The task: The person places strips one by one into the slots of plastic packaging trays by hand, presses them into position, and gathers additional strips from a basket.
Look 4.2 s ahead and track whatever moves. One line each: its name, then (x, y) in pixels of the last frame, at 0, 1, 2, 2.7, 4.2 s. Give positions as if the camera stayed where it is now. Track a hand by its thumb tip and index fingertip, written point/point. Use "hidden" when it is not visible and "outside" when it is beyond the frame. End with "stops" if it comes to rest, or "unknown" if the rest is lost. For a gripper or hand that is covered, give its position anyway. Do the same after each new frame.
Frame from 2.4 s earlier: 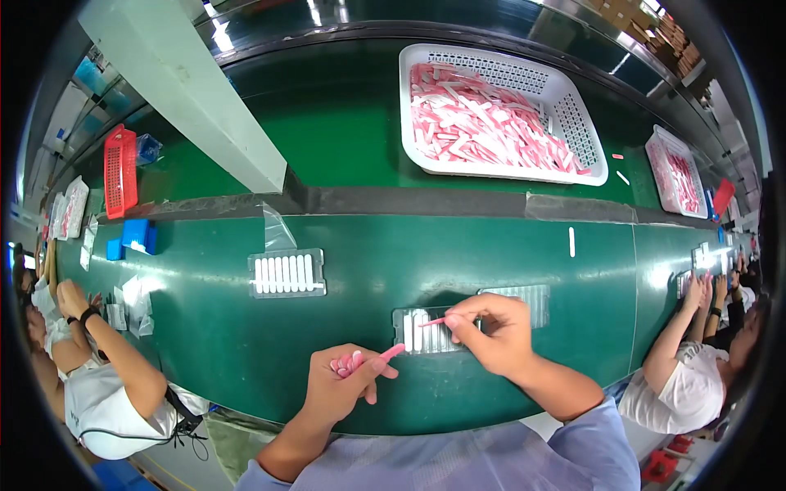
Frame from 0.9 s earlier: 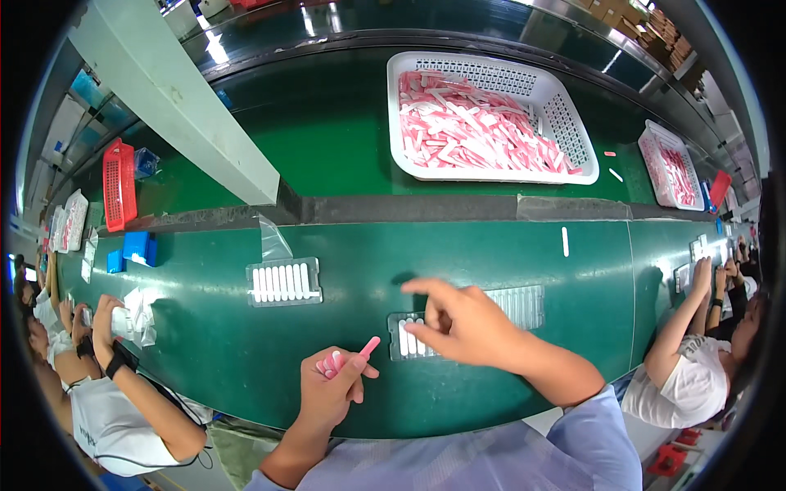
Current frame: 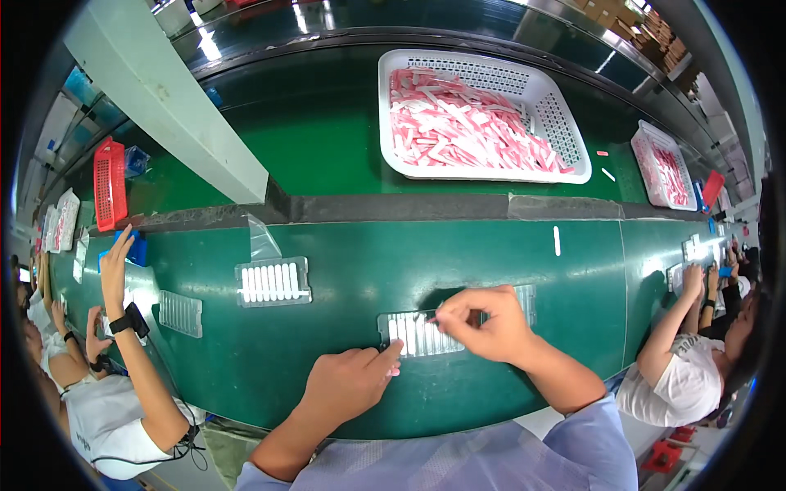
bunch of pink and white strips: (392, 368) (361, 372) stops
left hand: (393, 365)/(402, 347) (382, 377)/(399, 361) (382, 377)/(387, 336) (382, 366)/(394, 358) (378, 366)/(390, 362)
right hand: (442, 315)/(446, 318) (422, 319)/(423, 314) (398, 367)/(407, 358) (424, 361)/(413, 342) (450, 333)/(456, 335)

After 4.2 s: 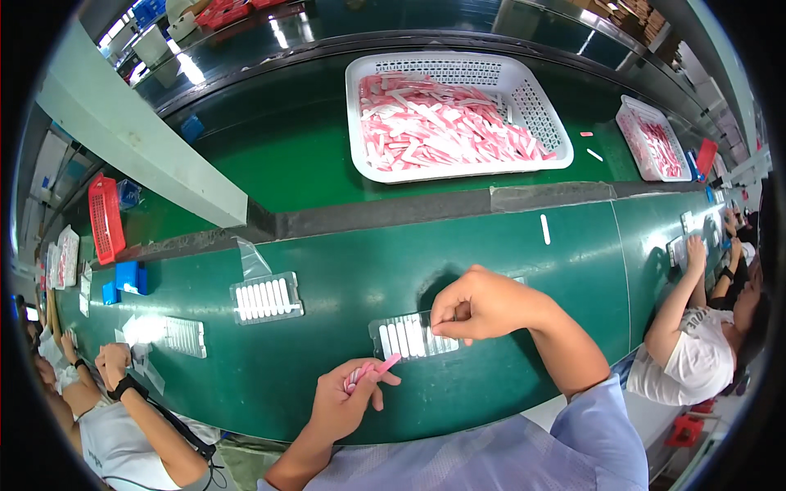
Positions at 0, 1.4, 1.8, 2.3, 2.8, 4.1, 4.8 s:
bunch of pink and white strips: (362, 374) (414, 381) (389, 372) (370, 369) (407, 376) stops
left hand: (375, 372)/(387, 366) (416, 379)/(422, 349) (402, 364)/(427, 367) (385, 370)/(403, 354) (422, 380)/(445, 368) (422, 378)/(436, 380) (422, 378)/(437, 369)
right hand: (442, 334)/(448, 335) (450, 358)/(445, 337) (430, 370)/(423, 350) (453, 346)/(455, 341) (427, 371)/(425, 355) (440, 382)/(443, 357) (455, 348)/(453, 345)

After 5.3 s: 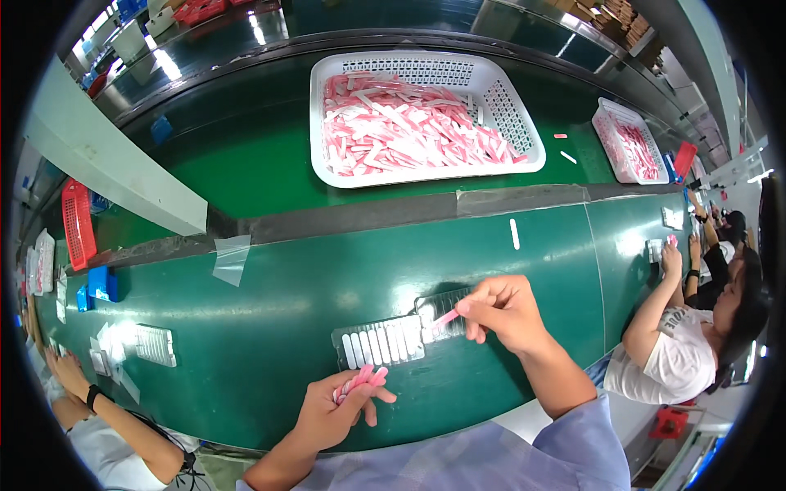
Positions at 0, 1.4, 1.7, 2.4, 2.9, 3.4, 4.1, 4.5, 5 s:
bunch of pink and white strips: (357, 383) (351, 383) (352, 388) (361, 387) (369, 390) (375, 384) (357, 387) (392, 396) (378, 386)
pink and white strip: (447, 318) hidden hidden (429, 323) (429, 323) hidden hidden hidden hidden
pink and white strip: hidden (443, 311) (448, 302) (442, 329) (442, 325) hidden hidden hidden hidden
left hand: (372, 381)/(385, 386) (367, 383)/(385, 375) (364, 386)/(382, 373) (365, 380)/(390, 371) (387, 386)/(404, 374) (389, 381)/(405, 371) (371, 389)/(394, 370) (414, 400)/(431, 389) (399, 396)/(416, 375)
right hand: (462, 306)/(469, 314) (459, 307)/(457, 308) (466, 300)/(465, 305) (447, 312)/(440, 265) (457, 333)/(458, 324) (440, 362)/(439, 339) (476, 333)/(474, 330) (426, 380)/(423, 370) (470, 309)/(469, 302)

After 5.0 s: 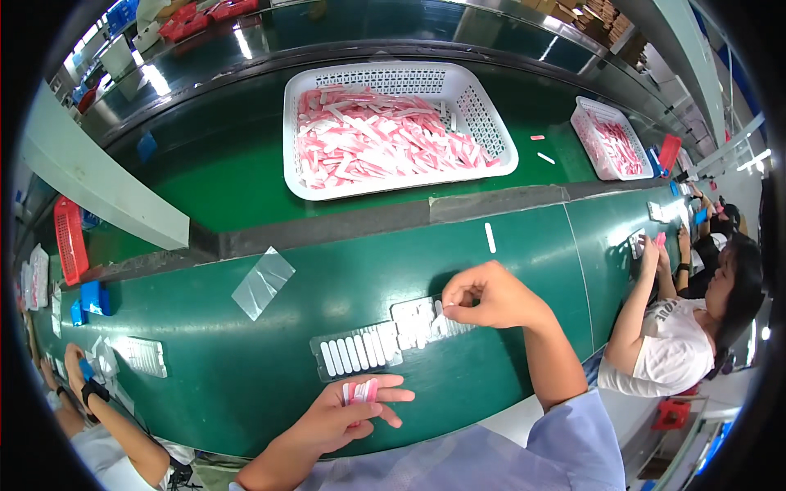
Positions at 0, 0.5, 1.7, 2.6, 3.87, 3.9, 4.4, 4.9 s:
bunch of pink and white strips: (360, 392) (373, 392) hidden (330, 372) (285, 415) (282, 414) (268, 395) (343, 416)
clear slotted plastic tray: (356, 351) (356, 351) (356, 351) (356, 351) (320, 355) stops
clear slotted plastic tray: (432, 319) (432, 319) (432, 319) (433, 317) (402, 341) stops
left hand: (380, 401)/(398, 381) (391, 395)/(411, 381) (417, 364)/(420, 339) (350, 394)/(371, 353) (314, 410)/(320, 408) (307, 407)/(314, 405) (280, 392)/(295, 376) (363, 415)/(387, 403)
right hand: (448, 314)/(446, 307) (411, 373)/(399, 355) (447, 333)/(434, 319) (461, 343)/(459, 316) (379, 393)/(367, 363) (380, 397)/(366, 367) (366, 392)/(345, 364) (363, 406)/(358, 401)

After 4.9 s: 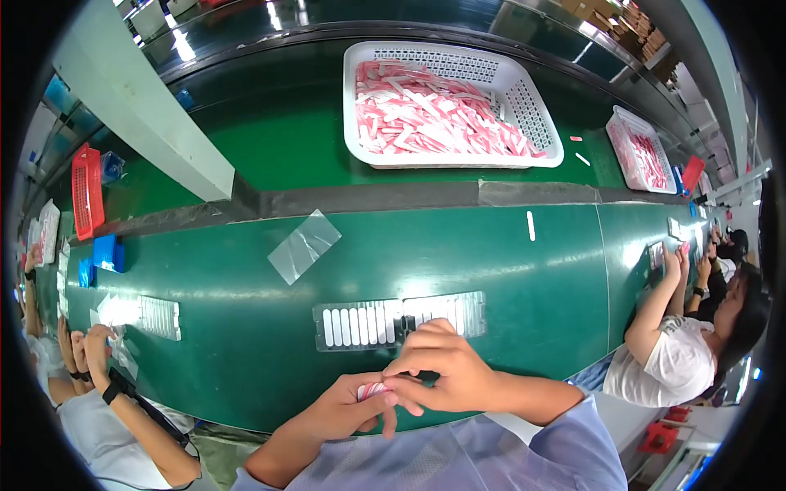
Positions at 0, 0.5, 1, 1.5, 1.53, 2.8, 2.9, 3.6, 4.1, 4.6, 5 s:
bunch of pink and white strips: (372, 392) (359, 371) (384, 378) (363, 376) (362, 373) hidden hidden hidden hidden (306, 396) (357, 326)
clear slotted plastic tray: (359, 325) (359, 325) (359, 325) (359, 325) (359, 325) (247, 324) (231, 326) (220, 323) stops
clear slotted plastic tray: (445, 317) (445, 317) (445, 317) (445, 317) (445, 317) (323, 320) (303, 322) (289, 315) stops
clear slotted plastic tray: (160, 318) (160, 318) (160, 318) (160, 318) (160, 318) (160, 318) (160, 318) (160, 318) (155, 317) (374, 297) (429, 318)
pink and white strip: hidden hidden (399, 369) (475, 308) (474, 310) hidden hidden hidden hidden hidden hidden
left hand: (394, 392)/(418, 381) (376, 397)/(391, 346) (404, 382)/(426, 370) (384, 382)/(403, 372) (383, 381)/(400, 370) outside outside (483, 459)/(506, 420) (374, 475)/(367, 453) (315, 388)/(345, 378) (374, 331)/(390, 308)
right hand: (397, 382)/(393, 376) (471, 342)/(474, 327) (442, 371)/(443, 348) (485, 324)/(490, 315) (482, 329)/(486, 318) (367, 339)/(347, 301) (345, 339)/(322, 301) (247, 344)/(203, 306) (180, 326)/(145, 285) (414, 324)/(407, 260) (461, 344)/(462, 294)

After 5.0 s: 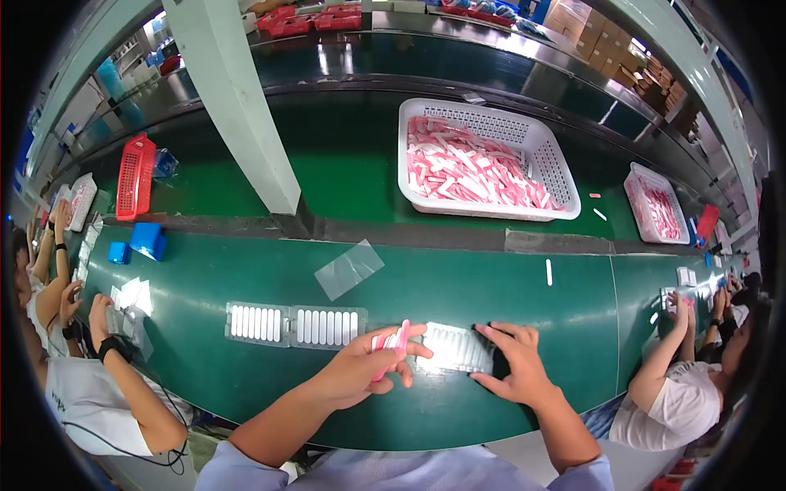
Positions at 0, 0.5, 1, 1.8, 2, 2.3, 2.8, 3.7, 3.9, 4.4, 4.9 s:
bunch of pink and white strips: (391, 345) (384, 350) (357, 334) (373, 347) (361, 344) (354, 336) (378, 363) (379, 358) (384, 365) (377, 358) (383, 361)
clear slotted plastic tray: (454, 349) (433, 336) stops
left hand: (407, 349)/(422, 335) (398, 350)/(416, 343) (373, 330)/(391, 321) (383, 349)/(402, 338) (382, 348)/(399, 337) (372, 348)/(385, 315) (402, 373)/(416, 361) (398, 364)/(414, 344) (404, 371)/(423, 362) (394, 363)/(413, 355) (401, 367)/(419, 361)
right hand: (480, 376)/(486, 329) (415, 340)/(413, 319) (445, 325)/(446, 326) (416, 330)/(413, 305) (425, 327)/(428, 327) (420, 373)/(425, 355) (407, 357)/(408, 349) (420, 357)/(425, 345) (425, 354)/(424, 345) (462, 327)/(461, 331) (443, 341)/(441, 333)

